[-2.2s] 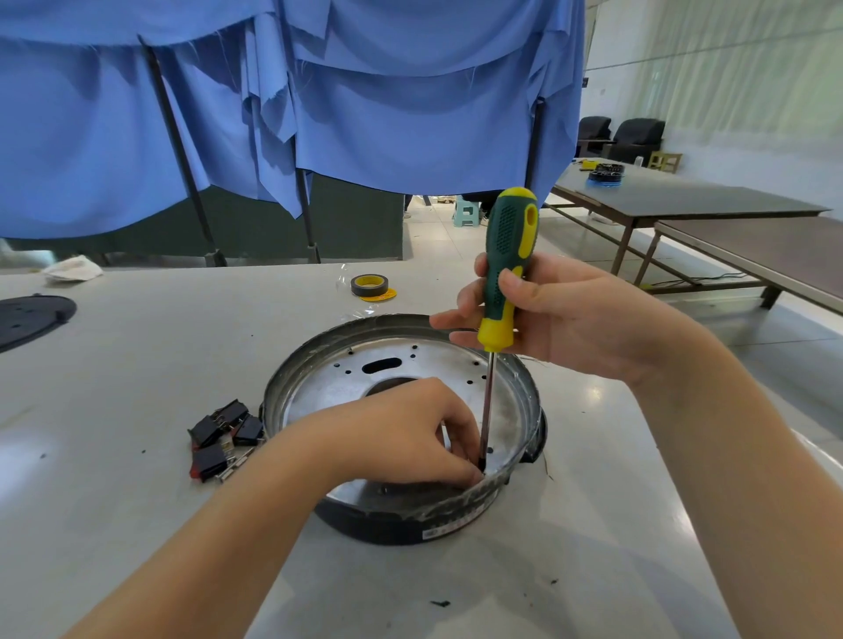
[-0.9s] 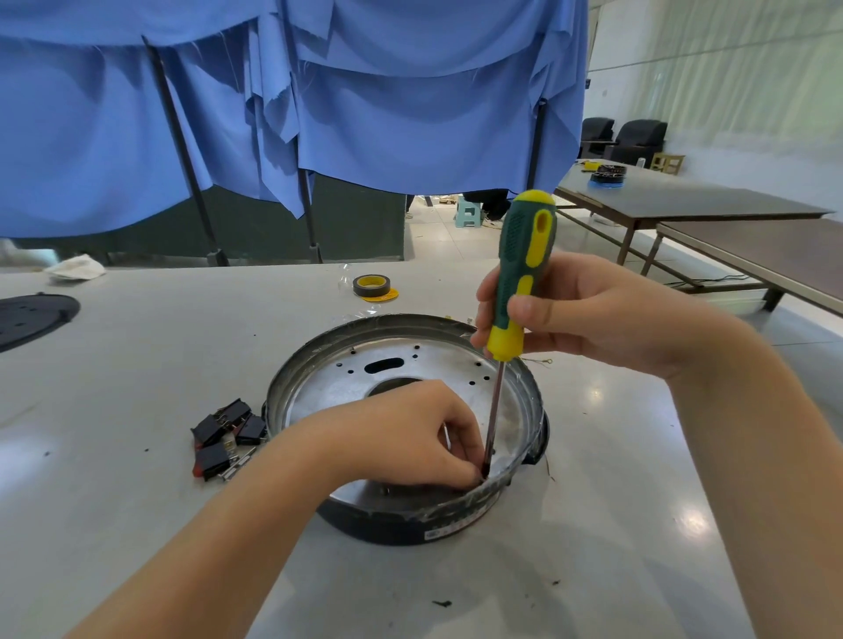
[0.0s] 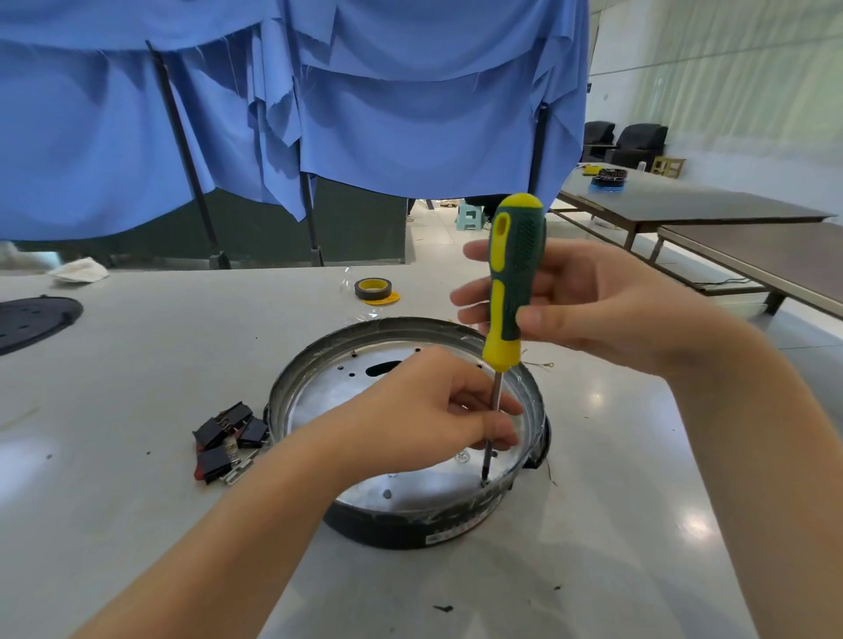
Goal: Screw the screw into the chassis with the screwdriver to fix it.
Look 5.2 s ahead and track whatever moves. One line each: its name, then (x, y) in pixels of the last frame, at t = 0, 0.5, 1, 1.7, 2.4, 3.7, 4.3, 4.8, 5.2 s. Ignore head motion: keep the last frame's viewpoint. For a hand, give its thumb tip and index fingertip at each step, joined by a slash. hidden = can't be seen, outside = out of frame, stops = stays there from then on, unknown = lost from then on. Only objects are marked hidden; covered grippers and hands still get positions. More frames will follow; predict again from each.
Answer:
left hand: (507, 425)/(520, 415) (514, 415)/(509, 411) (521, 428)/(528, 408) (506, 425)/(528, 405) (499, 427)/(527, 395) (511, 429)/(519, 428) (510, 422)/(523, 419) (508, 429)/(511, 431) (492, 425)/(507, 427)
right hand: (512, 331)/(467, 266) (453, 326)/(477, 291) (501, 359)/(475, 313) (519, 354)/(479, 303) (507, 353)/(468, 302) (520, 348)/(466, 286) (498, 341)/(470, 303) (522, 353)/(472, 291) (479, 354)/(483, 292)

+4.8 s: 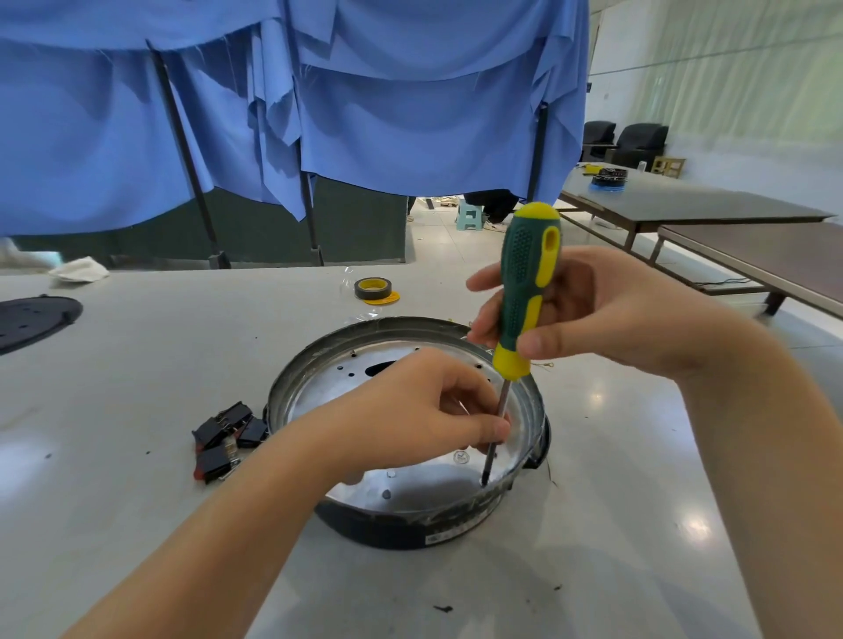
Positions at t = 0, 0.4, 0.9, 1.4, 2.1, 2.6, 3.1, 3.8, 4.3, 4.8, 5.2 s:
green and yellow screwdriver: (514, 350) (494, 348) (494, 349) (484, 347) (478, 349) (493, 325) (581, 386) (560, 411) stops
round black housing with metal plate: (407, 428) (407, 428) (407, 428) (407, 428) (407, 428) (407, 428) (407, 428) (412, 419) (425, 409) (442, 406) (435, 405)
left hand: (507, 429)/(511, 431) (491, 424)/(507, 426) (489, 425)/(510, 424) (475, 483)/(468, 469) (471, 485)/(463, 477) (469, 484)/(465, 478) (509, 444)/(506, 452) (494, 472)/(525, 445) (464, 375)/(477, 382) (349, 371)/(351, 317) (262, 366)/(282, 367)
right hand: (522, 352)/(472, 290) (479, 353)/(483, 291) (490, 361)/(484, 305) (499, 350)/(458, 296) (495, 359)/(464, 316) (489, 325)/(477, 288) (542, 369)/(565, 375) (545, 350)/(576, 367) (535, 373)/(542, 380) (503, 331)/(504, 316) (357, 481)/(377, 456)

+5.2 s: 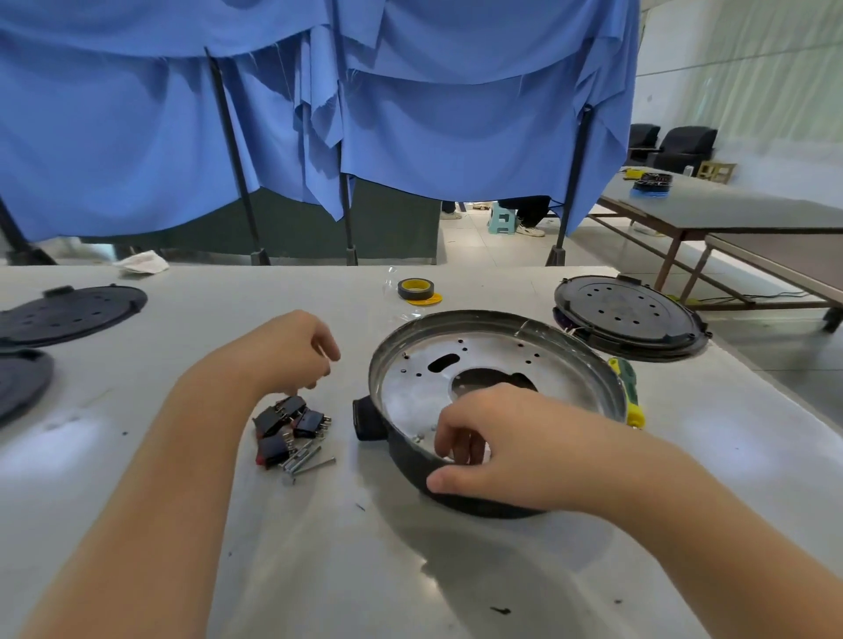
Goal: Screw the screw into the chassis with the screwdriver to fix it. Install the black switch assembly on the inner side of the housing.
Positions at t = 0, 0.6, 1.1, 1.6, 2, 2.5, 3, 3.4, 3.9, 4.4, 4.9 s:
round black housing with metal plate: (495, 408) (495, 412) (495, 412) (495, 412) (495, 412) (495, 412) (495, 412) (495, 411) (502, 369) (547, 317) (547, 318)
long silver screw: (315, 466) (325, 457) (335, 448) (432, 452) (452, 464) (470, 441) (469, 434) hidden hidden hidden hidden
small silver nut: (288, 480) (288, 480) (288, 480) (288, 480) (288, 480) hidden hidden hidden hidden (447, 307) (505, 279)
left hand: (319, 360)/(338, 363) (334, 462)/(343, 463) (348, 417)/(350, 412) (425, 440)/(428, 439) (271, 464)/(268, 466) (299, 476)/(282, 475) (320, 474)/(329, 477) (365, 471)/(374, 472) (381, 442)/(385, 432) (441, 316)/(450, 305) (503, 289)/(510, 273)
right hand: (419, 478)/(436, 455) (425, 487)/(436, 464) (401, 452)/(410, 417) (426, 465)/(427, 411) (461, 447)/(478, 431) (475, 431)/(487, 436) (488, 448)/(471, 457) (432, 489)/(439, 455) (465, 404)/(485, 399) (564, 259)/(573, 288) (576, 251)/(576, 278)

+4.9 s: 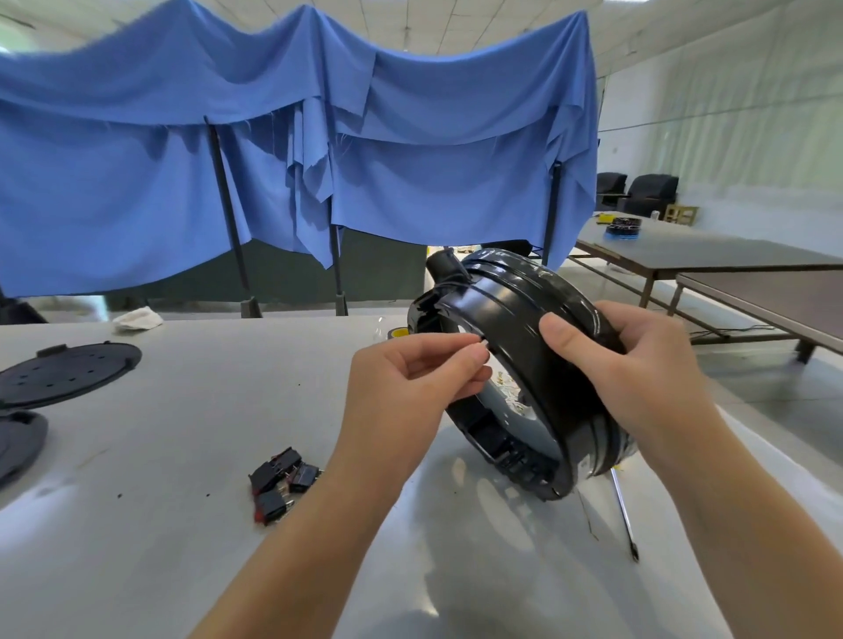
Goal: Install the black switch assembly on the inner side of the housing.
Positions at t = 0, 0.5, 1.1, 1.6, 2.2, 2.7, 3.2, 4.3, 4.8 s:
round black housing with metal plate: (524, 372) (512, 366) (501, 373) (461, 405) (491, 439) (482, 459) (491, 466) stops
left hand: (483, 351)/(487, 338) (481, 356)/(487, 366) (453, 388)/(470, 380) (416, 455)/(436, 443) (384, 451)/(431, 502) (403, 482)/(423, 525) (410, 483)/(429, 533) (407, 477)/(431, 532) (405, 476)/(430, 530)
right hand: (542, 316)/(545, 339) (538, 321)/(539, 342) (511, 343)/(518, 359) (448, 411)/(470, 419) (428, 492)/(460, 490) (408, 540)/(424, 531) (417, 430)/(408, 450) (404, 466)/(404, 466) (408, 473)/(400, 471)

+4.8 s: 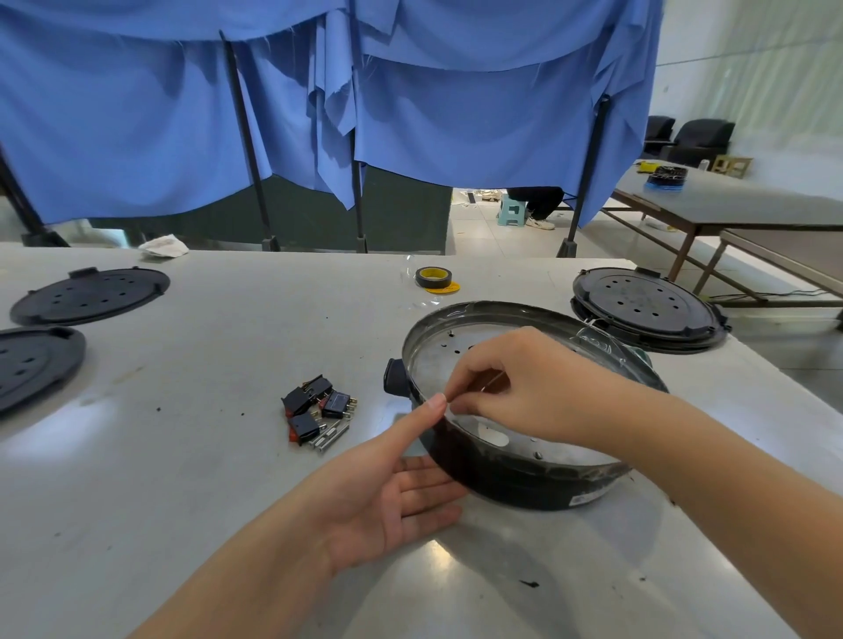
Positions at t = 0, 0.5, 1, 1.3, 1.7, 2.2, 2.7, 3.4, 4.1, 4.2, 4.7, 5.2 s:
green and yellow screwdriver: (672, 448) (672, 448) (672, 448) (672, 448) (672, 448) (672, 448) (672, 448) (672, 448) (696, 370) (714, 329) (539, 287) (507, 302)
right hand: (449, 402)/(439, 400) (451, 407)/(454, 427) (450, 406)/(449, 423) (448, 406)/(434, 417) (443, 406)/(447, 413) (445, 406)/(446, 412) (452, 406)/(444, 415) (642, 318)/(644, 324) (650, 343)/(673, 351) (662, 292)/(688, 298) (539, 243)/(531, 232) (517, 255)/(502, 242)

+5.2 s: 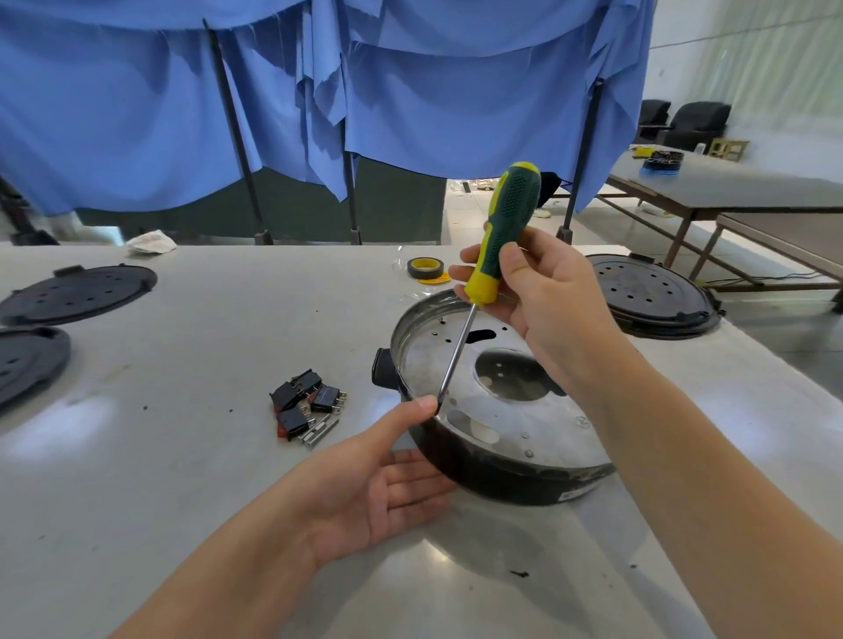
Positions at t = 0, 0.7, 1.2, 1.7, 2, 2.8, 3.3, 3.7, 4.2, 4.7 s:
green and yellow screwdriver: (481, 290) (481, 292) (470, 293) (451, 290) (480, 291) (472, 290) (476, 294) (478, 306) (495, 310) (490, 327)
round black housing with metal plate: (508, 393) (510, 394) (515, 394) (515, 395) (516, 396) (515, 396) (524, 401) (534, 412) (535, 411) (536, 418)
left hand: (437, 409)/(456, 457) (439, 410)/(453, 458) (439, 409)/(457, 458) (439, 410)/(456, 458) (439, 408)/(458, 460) (439, 406)/(452, 461) (456, 412)/(459, 476) (472, 444)/(477, 514) (474, 440)/(465, 507) (458, 436)/(434, 507)
right hand: (502, 242)/(486, 229) (501, 245)/(481, 230) (427, 263)/(452, 250) (446, 279)/(435, 249) (410, 278)/(454, 275) (420, 291)/(443, 267) (463, 265)/(449, 254) (447, 302)/(462, 274) (459, 284)/(462, 277) (455, 310)/(460, 289)

